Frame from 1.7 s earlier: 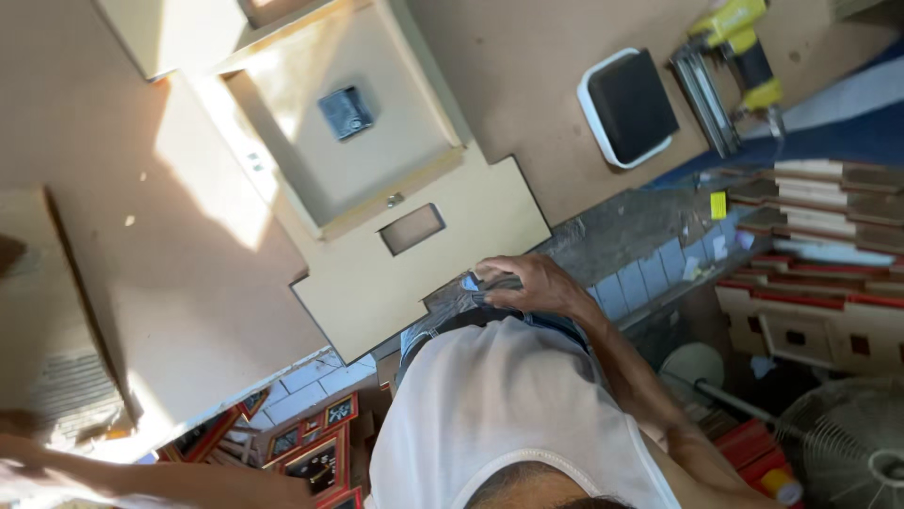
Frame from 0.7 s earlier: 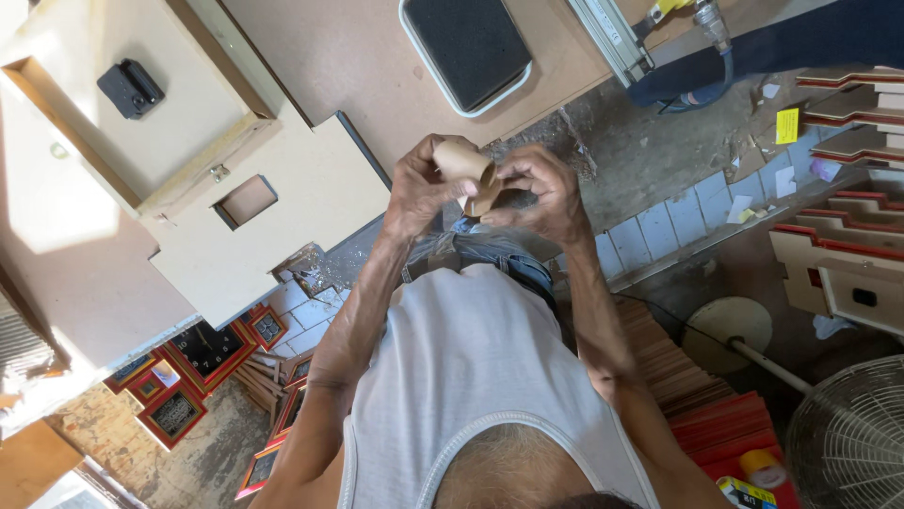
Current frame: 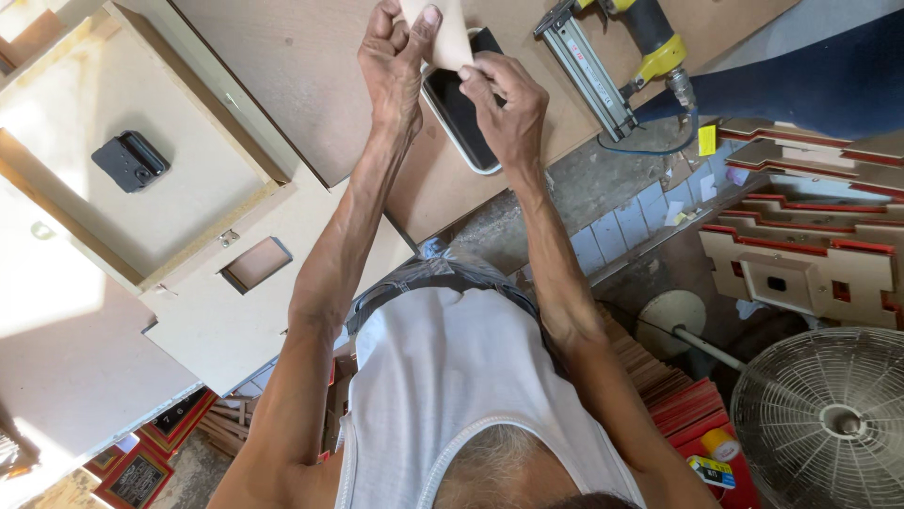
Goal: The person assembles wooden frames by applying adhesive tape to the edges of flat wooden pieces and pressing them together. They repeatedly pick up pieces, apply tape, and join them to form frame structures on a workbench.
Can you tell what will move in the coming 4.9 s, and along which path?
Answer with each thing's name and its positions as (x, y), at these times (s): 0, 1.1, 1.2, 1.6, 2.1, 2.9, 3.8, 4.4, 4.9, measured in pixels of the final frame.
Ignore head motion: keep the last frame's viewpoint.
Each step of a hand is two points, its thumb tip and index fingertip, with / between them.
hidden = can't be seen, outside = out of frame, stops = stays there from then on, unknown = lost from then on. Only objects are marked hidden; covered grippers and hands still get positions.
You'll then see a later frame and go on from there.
brown paper tape strip: (441, 28) (452, 62) (453, 60) (453, 53) (465, 54) (522, 128) (507, 143) (516, 135) (524, 134)
left hand: (431, 17)/(419, 3) (510, 177)/(517, 123) (511, 173)/(514, 120) (513, 162)/(489, 62) (515, 175)/(514, 84) (517, 159)/(512, 75) (517, 104)/(476, 34) (528, 122)/(488, 25) (542, 156)/(564, 91)
right hand: (468, 72)/(472, 58) (565, 152)/(583, 132) (565, 162)/(579, 145) (537, 153)/(548, 131) (506, 134)/(531, 114) (563, 198)/(567, 197) (532, 197)/(532, 195) (543, 177)/(550, 179) (542, 196)/(549, 197)

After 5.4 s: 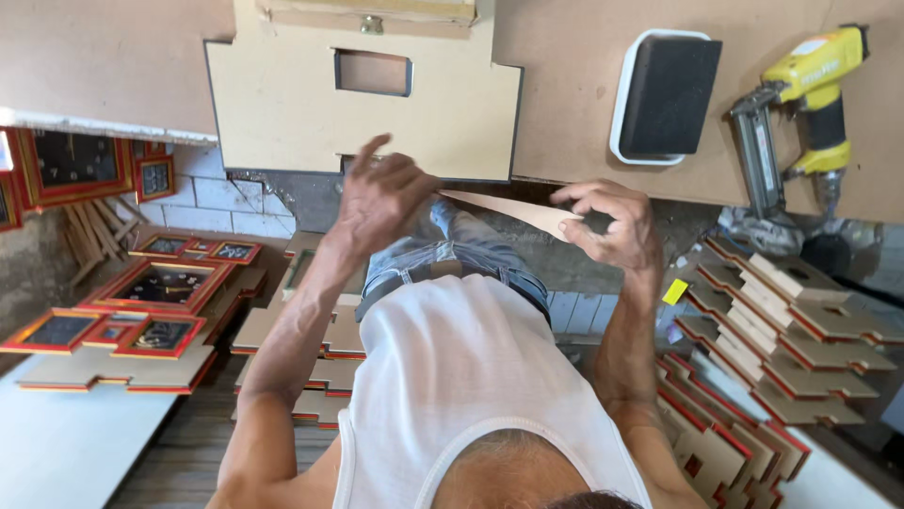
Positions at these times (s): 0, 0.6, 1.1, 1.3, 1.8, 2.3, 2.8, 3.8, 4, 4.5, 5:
brown paper tape strip: (511, 209) (378, 75) (385, 146) (389, 145) (424, 104) (446, 146) (379, 22) (380, 23) (382, 24) (380, 24) (367, 25)
left hand: (434, 195)/(432, 184) (289, 61)/(276, 50) (472, 39)/(494, 10) (464, 37)/(481, 13) (477, 21)/(476, 14) (393, 131)/(393, 134) outside/(279, 0) outside outside outside (287, 2)/outside
right hand: (560, 222)/(575, 214) (469, 81)/(482, 79) (444, 195)/(455, 193) (452, 203)/(463, 199) (470, 196)/(480, 191) (510, 170)/(516, 162) (469, 36)/(483, 35) (481, 22)/(496, 26) (476, 18)/(492, 23) (475, 18)/(510, 4) outside

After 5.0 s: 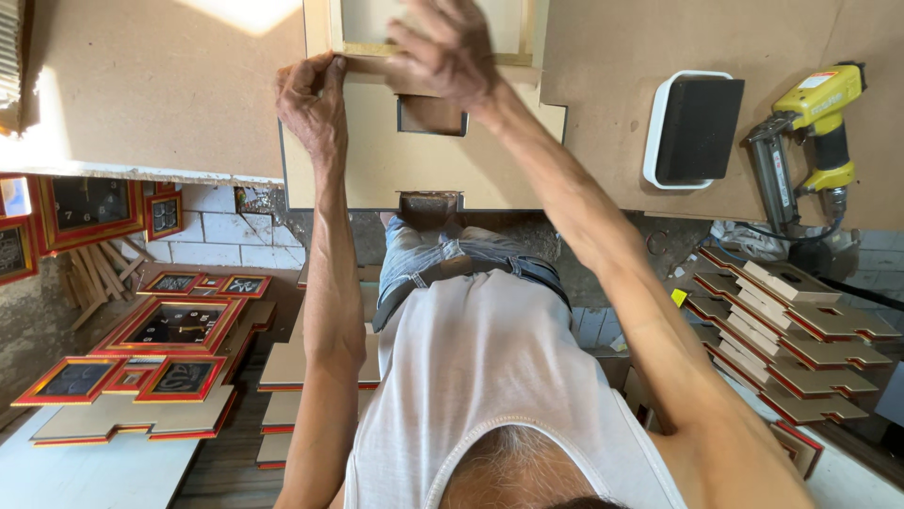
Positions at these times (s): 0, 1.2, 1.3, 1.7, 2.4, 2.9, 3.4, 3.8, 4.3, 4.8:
brown paper tape strip: (417, 73) (434, 72) (432, 68) (470, 74) (466, 75) (466, 82) (457, 67) (411, 73) (429, 72) (428, 73)
left hand: (339, 54)/(334, 52) (368, 66)/(376, 25) (356, 53)/(360, 10) (429, 68)/(431, 49) (433, 72)/(420, 60) (429, 76)/(420, 63) (432, 84)/(431, 51) (391, 132)/(362, 68) (445, 132)/(417, 80) (417, 105)/(404, 66)
right hand: (378, 43)/(391, 25) (503, 64)/(493, 32) (524, 53)/(505, 20) (493, 132)/(506, 96) (596, 233)/(650, 211) (741, 293)/(837, 289) (475, 169)/(495, 120) (411, 140)/(412, 94) (522, 127)/(537, 91) (516, 132)/(536, 98)

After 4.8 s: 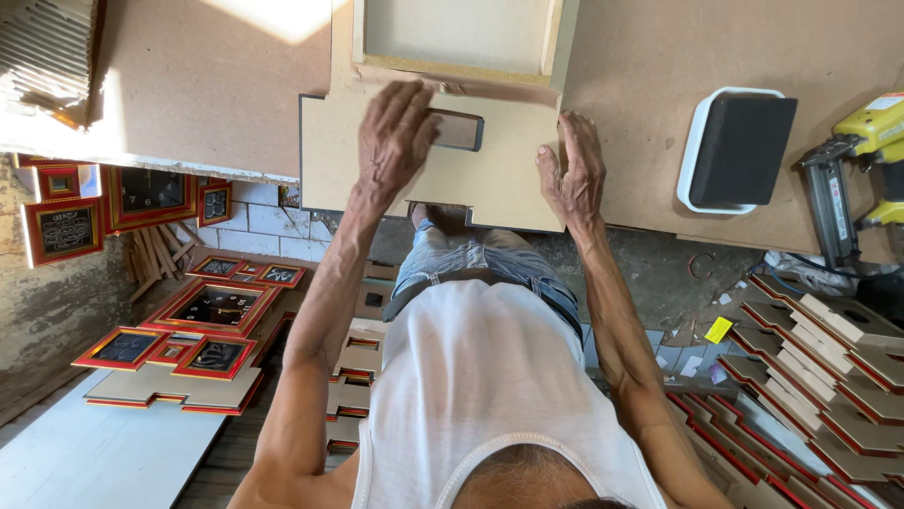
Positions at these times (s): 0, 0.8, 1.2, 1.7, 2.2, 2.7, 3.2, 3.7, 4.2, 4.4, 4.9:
brown paper tape strip: (459, 88) (462, 86) (464, 84) (463, 92) (434, 94) (445, 94) (434, 95) (446, 90) (458, 85) stops
right hand: (545, 149)/(567, 115) (555, 148)/(577, 115) (559, 147)/(580, 114) (555, 153)/(569, 121) (563, 121)/(567, 103) (575, 142)/(597, 118) (518, 137)/(539, 118) (505, 146)/(536, 105) (509, 144)/(543, 100) (521, 141)/(556, 103) (526, 113)/(577, 69)

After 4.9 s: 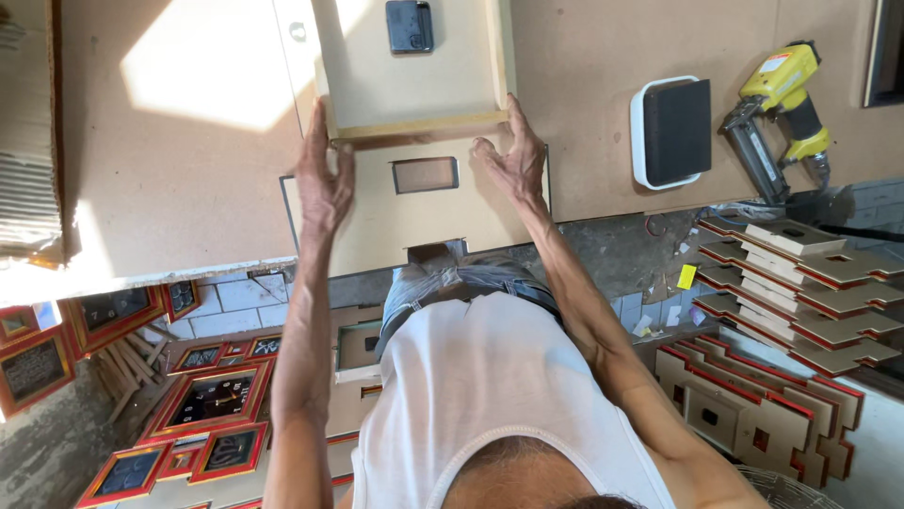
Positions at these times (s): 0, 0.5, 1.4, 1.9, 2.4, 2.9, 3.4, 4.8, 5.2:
brown paper tape strip: hidden hidden hidden hidden hidden hidden hidden (668, 222) (679, 203)
left hand: (343, 142)/(312, 103) (364, 121)/(305, 99) (341, 124)/(293, 100) (333, 124)/(283, 99) (53, 120)/outside unknown
right hand: (480, 142)/(514, 94) (446, 144)/(504, 78) (643, 287)/(644, 249) (781, 392)/(758, 397) (613, 321)/(610, 287) (594, 282)/(677, 198) (669, 299)/(712, 257) (655, 240)/(687, 211) (681, 232)/(693, 183)

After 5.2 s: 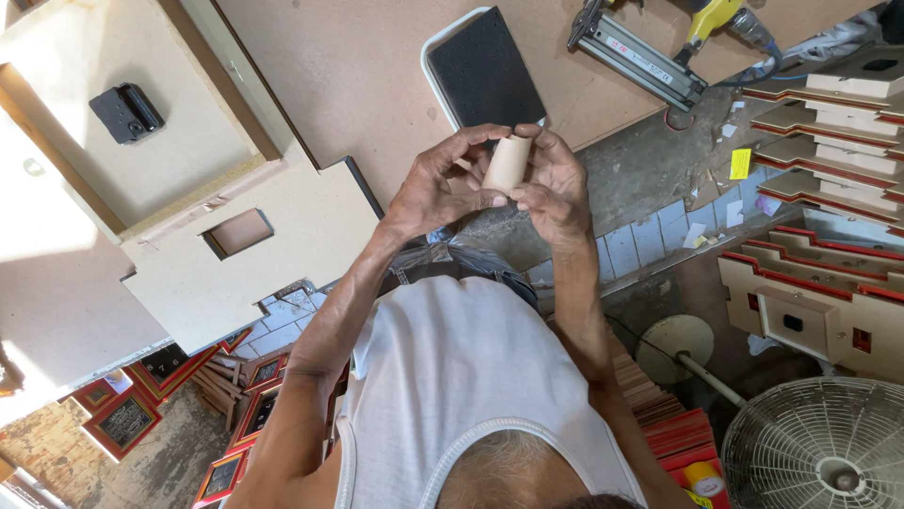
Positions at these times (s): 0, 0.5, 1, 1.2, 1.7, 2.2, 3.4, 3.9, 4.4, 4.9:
brown paper tape strip: (507, 163) (505, 173) (498, 163) (499, 165) (510, 124) (472, 64) (475, 34) (473, 36) (491, 69) (495, 49)
left hand: (502, 204)/(501, 137) (481, 188)/(499, 176) (484, 166)/(485, 159) (477, 155)/(478, 143) (476, 151)/(483, 129) (465, 36)/(455, 11) unknown
right hand: (521, 194)/(525, 128) (507, 190)/(520, 137) (491, 183)/(534, 122) (488, 169)/(548, 105) (495, 158)/(503, 145) (506, 128)/(510, 119) (455, 161)/(485, 88) (461, 171)/(490, 107) (472, 166)/(485, 99) (516, 111)/(523, 92)

